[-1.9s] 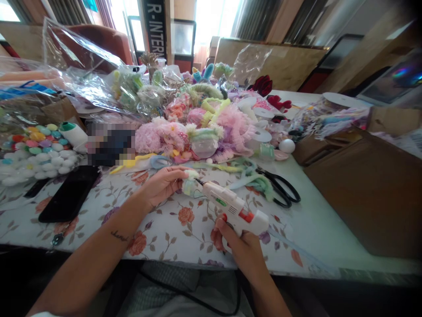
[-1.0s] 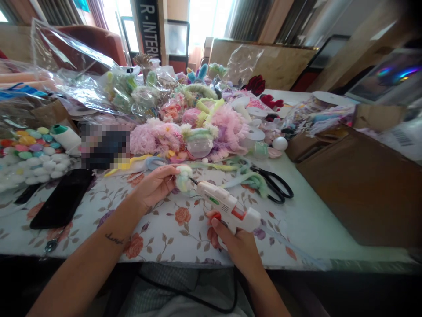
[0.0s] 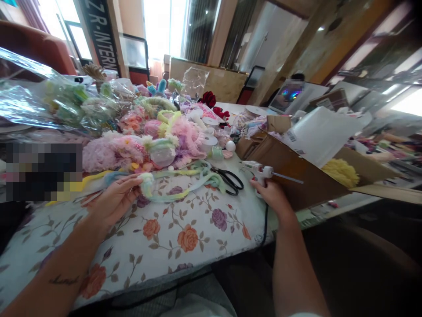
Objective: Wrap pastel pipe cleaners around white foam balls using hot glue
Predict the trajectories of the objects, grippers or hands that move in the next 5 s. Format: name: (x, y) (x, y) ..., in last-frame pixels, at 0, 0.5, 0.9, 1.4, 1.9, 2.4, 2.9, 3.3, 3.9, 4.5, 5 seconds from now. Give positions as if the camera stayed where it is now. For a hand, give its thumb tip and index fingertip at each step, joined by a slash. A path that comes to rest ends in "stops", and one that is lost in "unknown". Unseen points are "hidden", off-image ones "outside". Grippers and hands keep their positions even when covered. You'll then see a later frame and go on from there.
foam ball with pastel pipe cleaner: (146, 183) (145, 178) (148, 179) (150, 179) (153, 185) stops
left hand: (145, 179)/(144, 174) (143, 173)/(144, 170) (144, 176)/(145, 171) (149, 179)/(150, 175) (152, 183)/(154, 180) (152, 186)/(156, 184) (158, 198)/(159, 185) (158, 194)/(158, 185) (156, 192)/(157, 183) (156, 192)/(159, 184) (158, 192)/(163, 185)
right hand: (253, 183)/(258, 188) (154, 181)/(162, 182) (154, 191)/(154, 180) (161, 188)/(154, 187) (156, 188)/(155, 190) (153, 189)/(163, 193) (156, 187)/(169, 193) (159, 188)/(166, 196) (159, 195)/(155, 195) (162, 185)/(166, 191) (161, 188)/(163, 191)

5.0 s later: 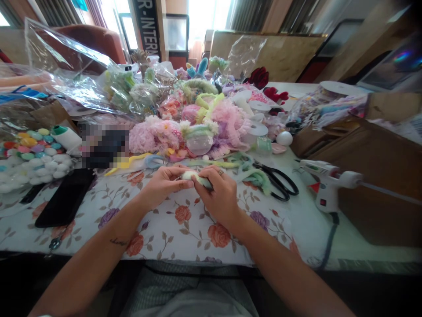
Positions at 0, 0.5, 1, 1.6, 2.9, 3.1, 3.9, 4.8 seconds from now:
right hand: (196, 178)/(199, 181) (195, 185)/(191, 186) (198, 179)/(199, 184) (198, 175)/(201, 175) (191, 175)/(199, 180) stops

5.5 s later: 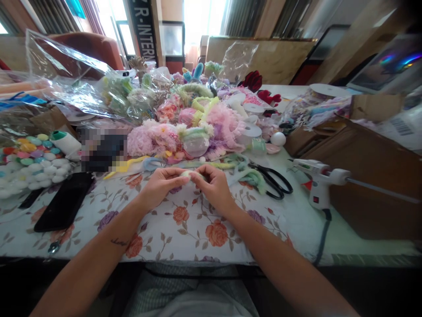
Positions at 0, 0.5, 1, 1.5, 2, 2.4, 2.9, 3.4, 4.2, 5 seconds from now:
left hand: (189, 180)/(192, 173) (188, 178)/(189, 176) (190, 183)/(186, 172) (184, 180)/(190, 170) (182, 177)/(188, 169) (180, 175)/(188, 168) (180, 177)/(189, 165) (184, 178)/(191, 167) (179, 176)/(192, 169) (183, 173)/(185, 165)
right hand: (190, 172)/(197, 179) (189, 173)/(194, 181) (186, 178)/(191, 174) (191, 180)/(186, 176) (189, 184)/(185, 184) (189, 187)/(183, 187) (188, 188)/(183, 188) (191, 186)/(186, 185) (186, 191)/(182, 193) (322, 191)/(329, 186)

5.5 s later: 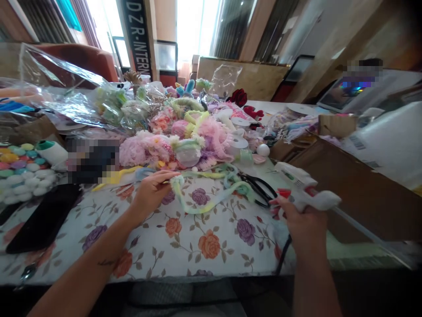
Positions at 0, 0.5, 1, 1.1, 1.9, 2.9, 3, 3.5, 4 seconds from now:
white hot glue gun: (305, 189) (216, 208) (211, 209) (211, 209) (214, 209) (212, 211) (213, 211) (215, 209) (216, 210)
right hand: (276, 196)/(276, 198) (203, 217)/(203, 224) (200, 218)/(201, 229) (200, 218)/(201, 229) (201, 217)/(203, 229) (199, 219)/(202, 233) (200, 219)/(202, 232) (201, 217)/(204, 228) (201, 217)/(203, 229)

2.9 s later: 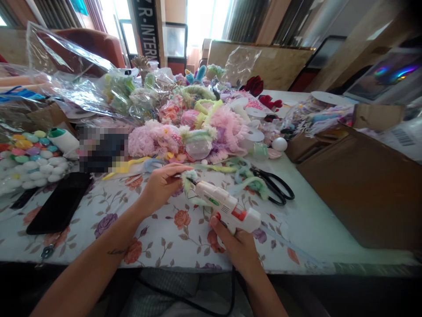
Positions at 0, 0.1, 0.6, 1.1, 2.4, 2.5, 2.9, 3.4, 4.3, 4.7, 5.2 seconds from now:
white hot glue gun: (228, 208) (228, 208) (231, 206) (232, 206) (343, 207) (348, 199) (328, 185) stops
foam ball with pastel pipe cleaner: (189, 180) (189, 179) (188, 179) (189, 179) (180, 169) (181, 170) (186, 174) (178, 167) (187, 176) (190, 181) (193, 181)
left hand: (190, 178)/(194, 170) (189, 178)/(193, 169) (190, 178)/(194, 170) (189, 178)/(194, 169) (185, 172)/(180, 160) (186, 175)/(181, 162) (188, 178)/(186, 167) (175, 168)/(180, 158) (183, 177)/(190, 171) (188, 183)/(195, 177) (193, 187)/(197, 181)
right hand: (211, 214)/(212, 228) (211, 214)/(213, 227) (213, 213)/(214, 224) (213, 213)/(214, 224) (310, 211)/(306, 216) (320, 204)/(320, 213) (312, 197)/(318, 207) (191, 170)/(193, 170) (194, 182)/(191, 183) (191, 181)/(191, 182) (193, 179)/(195, 184)

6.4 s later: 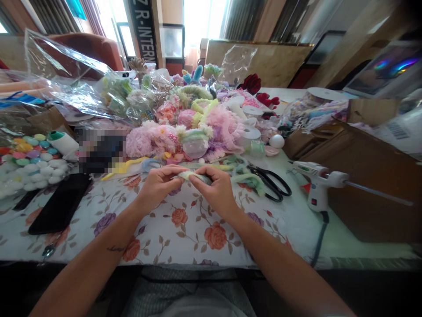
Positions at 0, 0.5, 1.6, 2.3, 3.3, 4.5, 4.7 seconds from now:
left hand: (186, 178)/(190, 172) (187, 178)/(189, 175) (183, 171)/(185, 172) (187, 174)/(187, 175) (186, 172)/(187, 163) (184, 177)/(185, 168) (185, 173)/(185, 171)
right hand: (192, 175)/(195, 181) (191, 176)/(197, 182) (190, 175)/(188, 178) (186, 179)/(193, 181) (191, 172)/(195, 174) (177, 196)/(172, 195) (171, 199)/(167, 196)

